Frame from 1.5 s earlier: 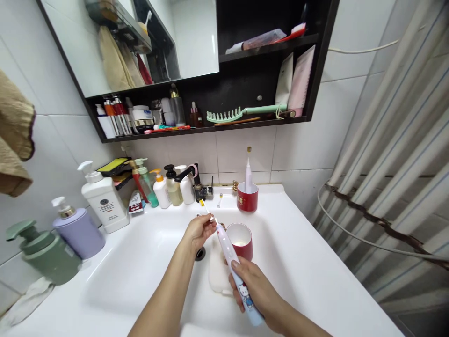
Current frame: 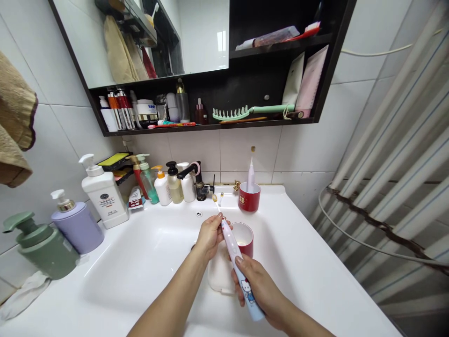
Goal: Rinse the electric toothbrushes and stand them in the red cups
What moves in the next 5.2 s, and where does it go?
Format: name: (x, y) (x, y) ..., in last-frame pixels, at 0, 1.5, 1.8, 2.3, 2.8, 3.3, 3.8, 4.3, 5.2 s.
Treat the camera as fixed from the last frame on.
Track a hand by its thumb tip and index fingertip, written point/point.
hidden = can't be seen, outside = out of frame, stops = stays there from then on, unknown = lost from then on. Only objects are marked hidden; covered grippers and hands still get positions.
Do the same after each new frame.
Hello Kitty electric toothbrush: (240, 266) (237, 267) (242, 258) (240, 220) (277, 210) (290, 183) stops
pink and blue electric toothbrush: (251, 178) (251, 178) (251, 178) (251, 178) (251, 178) (251, 178) (251, 178) (239, 213) (241, 269)
red cup with gold handle: (243, 240) (243, 240) (243, 240) (244, 251) (279, 239) (293, 209) (285, 203) stops
red cup with gold handle: (249, 198) (249, 198) (249, 198) (249, 198) (249, 198) (249, 198) (255, 199) (245, 238) (238, 239)
white brush head, yellow bristles: (217, 203) (215, 201) (227, 197) (236, 181) (284, 175) (295, 155) stops
white brush head, olive bristles: (253, 154) (253, 154) (253, 154) (253, 154) (253, 154) (253, 154) (253, 154) (237, 180) (214, 205)
left hand: (223, 214)/(224, 219) (223, 213)/(225, 217) (228, 214)/(232, 217) (239, 253)/(244, 250) (274, 243)/(280, 245) (289, 207)/(294, 208) (261, 198)/(262, 190) (242, 242)/(244, 242) (219, 216)/(221, 217)
right hand: (237, 255)/(235, 271) (236, 253)/(228, 261) (237, 242)/(231, 246) (236, 216)/(236, 220) (272, 212)/(274, 221) (287, 185)/(283, 185) (293, 177)/(290, 174) (240, 215)/(239, 211) (227, 253)/(225, 253)

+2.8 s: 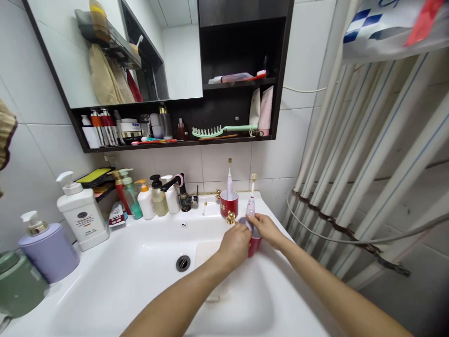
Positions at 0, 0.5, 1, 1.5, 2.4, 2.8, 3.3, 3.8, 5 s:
Hello Kitty electric toothbrush: (250, 213) (262, 189) stops
pink and blue electric toothbrush: (230, 186) (230, 186) (230, 186) (221, 220) (222, 272) (216, 267) (212, 268) (210, 262) (217, 265)
red cup with gold handle: (253, 239) (265, 212) (259, 207) stops
red cup with gold handle: (229, 204) (229, 204) (235, 206) (226, 243) (220, 246) stops
white brush head, yellow bristles: (253, 183) (263, 165) stops
white brush head, olive bristles: (230, 165) (230, 165) (230, 165) (218, 189) (197, 213) (190, 216) (187, 216) (186, 215) (199, 208)
left hand: (248, 242)/(252, 244) (260, 210)/(264, 210) (238, 204)/(239, 197) (223, 246)/(225, 246) (200, 223)/(203, 224) (196, 224)/(196, 225) (193, 224)/(192, 224) (192, 224)/(192, 224) (202, 215)/(202, 217)
right hand: (245, 215)/(248, 223) (258, 191)/(256, 191) (262, 184)/(260, 182) (220, 221)/(219, 217) (207, 256)/(206, 257) (206, 261)/(203, 261) (202, 259)/(200, 261) (202, 261)/(200, 260) (207, 259)/(204, 259)

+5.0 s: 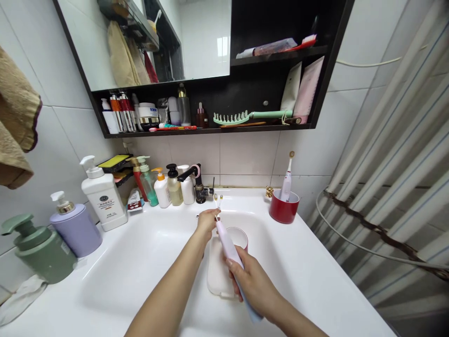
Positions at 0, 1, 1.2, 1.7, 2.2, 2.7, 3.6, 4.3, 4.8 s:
pink and blue electric toothbrush: (235, 264) (236, 254) (232, 268) (226, 272) (230, 274) (229, 273) (228, 274) (229, 273) (232, 263)
white brush head, tan bristles: (221, 199) (211, 206) (209, 207) (203, 210) (204, 207) (205, 207) (205, 210) (208, 207) (207, 204)
white brush head, olive bristles: (216, 201) (227, 202) stops
right hand: (227, 259)/(223, 257) (233, 255)/(227, 248) (229, 264)/(223, 251) (221, 269)/(218, 256) (221, 265)/(218, 254) (222, 263)/(217, 252) (221, 265)/(215, 254) (223, 262)/(218, 261) (226, 260)/(220, 248)

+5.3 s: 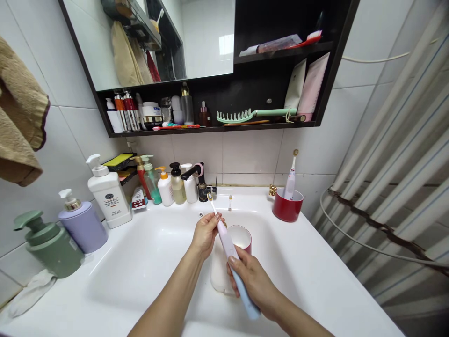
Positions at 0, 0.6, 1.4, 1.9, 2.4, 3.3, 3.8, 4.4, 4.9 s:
Hello Kitty electric toothbrush: (290, 185) (290, 185) (290, 185) (290, 185) (290, 185) (296, 185) (294, 214) (227, 238) (225, 267)
pink and blue electric toothbrush: (236, 267) (241, 217) (253, 188) (255, 184) (258, 180) stops
red cup with gold handle: (287, 205) (287, 205) (287, 205) (287, 205) (287, 205) (286, 208) (281, 236) (234, 259) (237, 252)
red cup with gold handle: (240, 241) (240, 241) (259, 216) (260, 201) (254, 199) stops
white brush head, tan bristles: (212, 202) (253, 167) (255, 161) (259, 158) (263, 156) stops
white brush head, yellow bristles: (295, 157) (295, 157) (295, 157) (295, 157) (295, 157) (296, 159) (306, 173) (218, 193) (197, 207)
left hand: (220, 214)/(221, 216) (227, 225)/(228, 222) (256, 214)/(260, 212) (258, 200)/(262, 196) (254, 185)/(228, 158) (234, 211)/(242, 236) (223, 242)/(224, 246) (228, 218)/(229, 214) (210, 227)/(212, 226)
right hand: (229, 256)/(223, 248) (239, 213)/(236, 214) (250, 191)/(251, 195) unknown

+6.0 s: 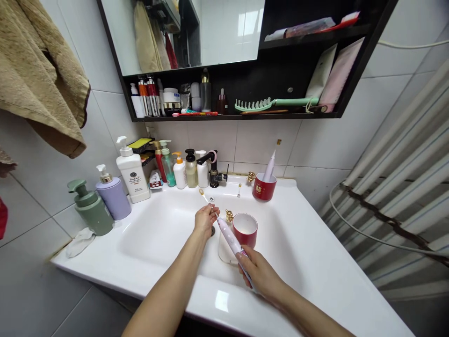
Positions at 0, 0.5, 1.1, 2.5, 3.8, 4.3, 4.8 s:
Hello Kitty electric toothbrush: (234, 247) (251, 226) (259, 222) (245, 239) stops
white brush head, yellow bristles: (204, 196) (232, 188) (233, 184) (231, 187) stops
white brush head, olive bristles: (239, 189) (239, 189) (239, 189) (219, 191) (222, 190) (224, 190) (226, 190)
left hand: (214, 204)/(217, 207) (234, 190)/(233, 193) (243, 193)/(243, 190) (228, 198)/(227, 199) (228, 195)/(231, 201) (231, 197)/(233, 203) (234, 197)/(236, 203)
right hand: (238, 248)/(239, 258) (255, 230)/(248, 233) (260, 224)/(253, 226) (247, 237)/(244, 247) stops

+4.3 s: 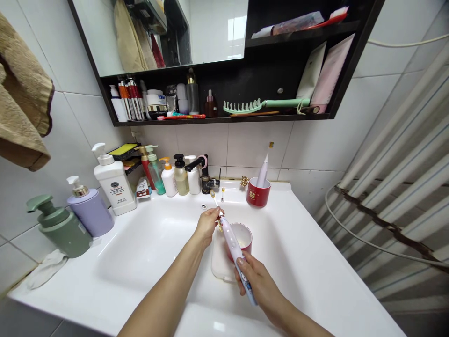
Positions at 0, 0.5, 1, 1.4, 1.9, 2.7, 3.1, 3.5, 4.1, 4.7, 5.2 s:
Hello Kitty electric toothbrush: (237, 256) (238, 256) (239, 256) (238, 256) (236, 255) (266, 277) (268, 279) (250, 211) (253, 226) (297, 183) (289, 180)
red cup with gold handle: (241, 240) (241, 240) (241, 240) (241, 240) (241, 240) (241, 240) (241, 240) (241, 240) (258, 252) (298, 205) (288, 199)
white brush head, olive bristles: (215, 198) (217, 199) (219, 196) (219, 196) (217, 198) (286, 204) (291, 208) (279, 165) (253, 184) (306, 153) (292, 152)
left hand: (221, 208)/(224, 214) (224, 208)/(226, 214) (225, 207)/(228, 213) (226, 206)/(228, 214) (224, 208)/(226, 213) (276, 273)/(274, 269) (279, 275)/(277, 272) (237, 235)/(236, 227) (253, 254)/(257, 252) (293, 206)/(298, 208) (261, 197)/(262, 195)
right hand: (238, 256)/(236, 268) (238, 255)/(237, 267) (241, 253)/(237, 265) (239, 255)/(235, 263) (236, 255)/(234, 263) (279, 222)/(266, 224) (276, 224)/(266, 230) (257, 195)/(251, 191) (251, 206)/(246, 207) (297, 172)/(291, 173) (302, 173)/(298, 171)

